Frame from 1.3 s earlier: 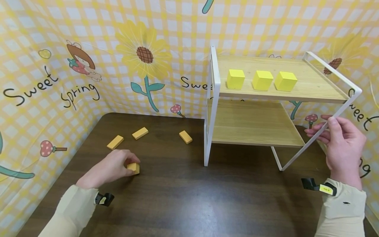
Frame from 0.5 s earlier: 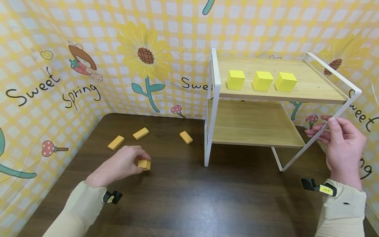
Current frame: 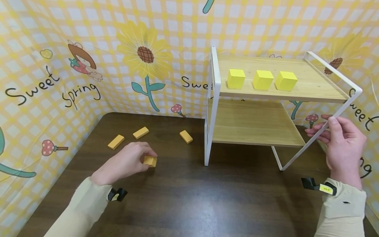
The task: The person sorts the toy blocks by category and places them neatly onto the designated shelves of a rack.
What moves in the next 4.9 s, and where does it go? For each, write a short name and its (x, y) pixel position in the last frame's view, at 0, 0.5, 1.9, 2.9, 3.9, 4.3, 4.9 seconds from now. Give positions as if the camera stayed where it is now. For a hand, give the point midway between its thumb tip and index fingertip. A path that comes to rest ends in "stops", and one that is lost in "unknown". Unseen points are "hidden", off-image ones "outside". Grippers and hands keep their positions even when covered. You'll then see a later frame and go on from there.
orange cube block: (150, 161) (161, 157) (183, 150) (201, 147) (218, 148) stops
left hand: (147, 160) (157, 156) (178, 150) (195, 147) (212, 149) stops

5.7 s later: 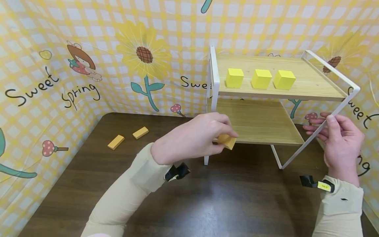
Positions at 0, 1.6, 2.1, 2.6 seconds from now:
orange cube block: (227, 141) (303, 86) hidden hidden
left hand: (222, 141) (302, 85) unknown

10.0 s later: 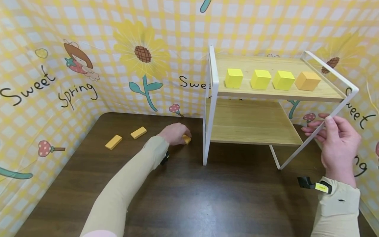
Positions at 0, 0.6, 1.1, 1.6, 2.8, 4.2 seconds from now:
flat orange rectangular block: (186, 139) (186, 139) (186, 138) (183, 139) (183, 142) (189, 156)
left hand: (182, 141) (182, 141) (184, 139) (181, 140) (181, 143) (186, 157)

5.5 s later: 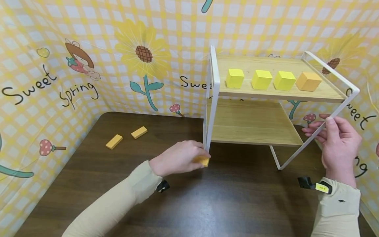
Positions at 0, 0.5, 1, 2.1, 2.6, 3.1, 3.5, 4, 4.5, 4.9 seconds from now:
flat orange rectangular block: (203, 161) (211, 161) (218, 160) (235, 149) hidden hidden hidden hidden hidden hidden
left hand: (199, 163) (207, 163) (215, 162) (227, 149) (224, 132) (225, 132) (226, 131) (236, 130) (253, 135) (247, 143)

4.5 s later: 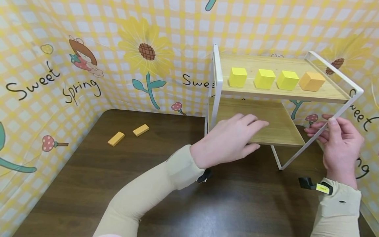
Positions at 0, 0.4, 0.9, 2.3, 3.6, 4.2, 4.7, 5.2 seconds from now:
left hand: (255, 134) (249, 142) (226, 146) (161, 139) (145, 128) (144, 127) (141, 127) (139, 127)

